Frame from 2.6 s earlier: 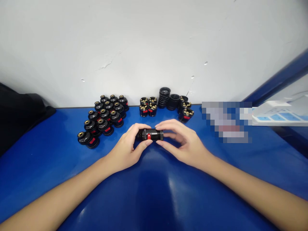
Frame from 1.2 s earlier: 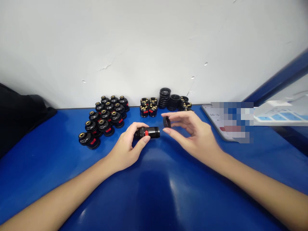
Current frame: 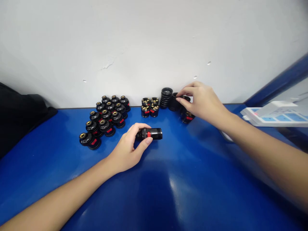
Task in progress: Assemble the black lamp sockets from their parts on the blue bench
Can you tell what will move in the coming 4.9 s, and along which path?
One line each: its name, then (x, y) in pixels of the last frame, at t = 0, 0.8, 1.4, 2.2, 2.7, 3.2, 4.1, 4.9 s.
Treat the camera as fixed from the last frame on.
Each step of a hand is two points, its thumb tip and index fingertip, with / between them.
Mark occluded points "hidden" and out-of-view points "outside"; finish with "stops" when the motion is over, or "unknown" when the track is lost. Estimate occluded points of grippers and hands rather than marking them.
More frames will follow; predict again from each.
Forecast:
black socket body with red switch: (155, 134) (155, 134) (154, 134) (154, 134) (154, 134) (154, 134) (158, 139) (158, 138)
black domed socket cap: (142, 134) (142, 134) (142, 134) (141, 134) (142, 134) (142, 134) (146, 139) (146, 137)
left hand: (151, 137)/(151, 130) (151, 137)/(151, 130) (150, 137)/(151, 130) (150, 137)/(151, 130) (150, 137)/(150, 130) (150, 137)/(150, 130) (153, 142)/(151, 137) (153, 139)/(152, 134)
right hand: (179, 98)/(176, 98) (172, 125)/(166, 120) (164, 122)/(167, 122) (163, 120)/(166, 121) (164, 120)/(166, 121) (165, 120)/(165, 121) (157, 145)/(153, 138) (161, 145)/(156, 138)

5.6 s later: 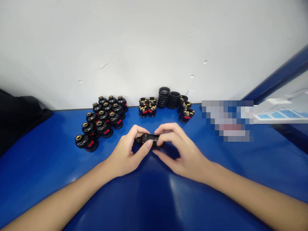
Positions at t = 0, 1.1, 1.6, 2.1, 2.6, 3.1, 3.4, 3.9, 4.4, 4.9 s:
black socket body with red switch: (157, 141) (163, 132) (163, 125) (166, 114) (172, 110) (173, 110) (175, 108) stops
black domed socket cap: (144, 139) (144, 133) (141, 130) (142, 130) (143, 132) (145, 133) (146, 133) (149, 129) (164, 85) (163, 88)
left hand: (152, 142)/(150, 137) (151, 139)/(144, 126) (148, 136)/(144, 121) (148, 135)/(146, 123) (148, 137)/(147, 124) (149, 138)/(147, 126) (150, 138)/(146, 124) (152, 141)/(146, 121) (148, 138)/(146, 123) (147, 138)/(147, 125)
right hand: (159, 148)/(158, 144) (161, 137)/(161, 122) (170, 130)/(162, 127) (169, 122)/(165, 112) (171, 119)/(173, 104) (171, 118)/(174, 105) (166, 128)/(160, 120) (159, 133)/(153, 135) (170, 89)/(165, 91) (170, 90)/(165, 93)

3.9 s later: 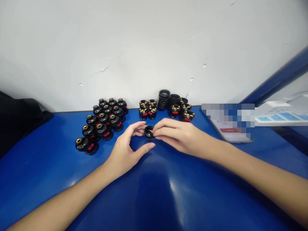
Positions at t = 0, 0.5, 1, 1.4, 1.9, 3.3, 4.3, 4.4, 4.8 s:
black domed socket cap: (150, 132) (164, 88) (164, 91) stops
black threaded socket ring: (117, 126) (117, 126) (117, 126) (117, 126) hidden (162, 138) (162, 140) stops
black socket body with red switch: (116, 123) (116, 123) (116, 123) (116, 123) (116, 123) (154, 138) stops
black domed socket cap: (114, 119) (114, 119) (114, 119) (114, 119) (114, 119) (142, 138) stops
left hand: (153, 143)/(146, 123) (148, 141)/(146, 126) (148, 140)/(147, 127) (147, 140)/(147, 127) (142, 138)/(145, 127) (151, 146)/(153, 133) (151, 147)/(153, 137) stops
right hand: (159, 136)/(153, 138) (170, 91)/(165, 94) (170, 93)/(165, 95) (170, 93)/(166, 95) (171, 92)/(167, 93) (160, 145)/(158, 134) (162, 148)/(159, 129) stops

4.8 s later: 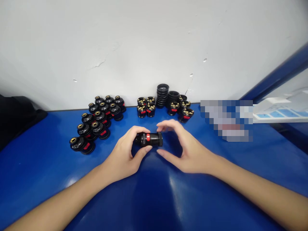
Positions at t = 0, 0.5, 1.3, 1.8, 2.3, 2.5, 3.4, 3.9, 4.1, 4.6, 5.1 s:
black threaded socket ring: (160, 139) (161, 139) (161, 138) (160, 139) (161, 137) (161, 138) (162, 137) (162, 135) (166, 129) (132, 103) hidden
right hand: (159, 149)/(157, 127) (158, 148)/(156, 131) (159, 145)/(157, 132) (157, 149)/(156, 130) (159, 144)/(156, 134) (157, 148)/(155, 129) (159, 145)/(156, 131) (162, 144)/(166, 128) (166, 137)/(166, 133) (135, 106)/(134, 108) (129, 105)/(129, 108)

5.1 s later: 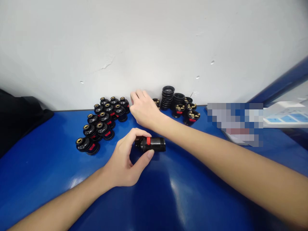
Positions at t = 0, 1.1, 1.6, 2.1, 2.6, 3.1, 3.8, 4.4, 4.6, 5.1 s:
black socket body with red switch: (156, 144) (158, 144) (158, 144) (158, 144) (159, 143) (159, 140) (162, 145) (162, 143) (164, 142) (162, 145)
right hand: (134, 106)/(133, 109) (166, 99)/(167, 90) (166, 98)/(164, 91) (166, 96)/(166, 90) (166, 95)/(165, 89) (160, 128)/(157, 129) (160, 151)/(155, 142) (162, 151)/(158, 143) (160, 150)/(158, 137) (166, 147)/(171, 153)

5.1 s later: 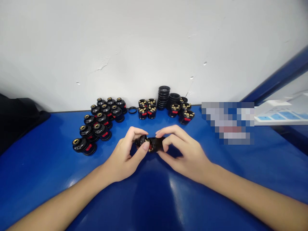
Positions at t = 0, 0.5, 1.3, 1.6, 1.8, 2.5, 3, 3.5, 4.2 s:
black socket body with red switch: (156, 144) (161, 133) (164, 119) (164, 114) (164, 112) stops
black domed socket cap: (142, 142) (141, 137) (141, 136) (143, 137) (144, 137) (148, 140) (163, 106) (165, 83) (165, 87)
left hand: (148, 143)/(148, 137) (147, 141)/(147, 132) (146, 141)/(145, 131) (149, 142)/(146, 129) (150, 144)/(148, 131) (153, 148)/(151, 134) (145, 140)/(145, 126) (127, 129)/(124, 109) (122, 125)/(122, 107)
right hand: (161, 146)/(166, 152) (162, 139)/(162, 127) (163, 137)/(158, 120) (161, 137)/(161, 115) (161, 137)/(160, 117) (158, 147)/(151, 147) (172, 112)/(163, 113) (170, 87)/(165, 88) (169, 89)/(164, 88)

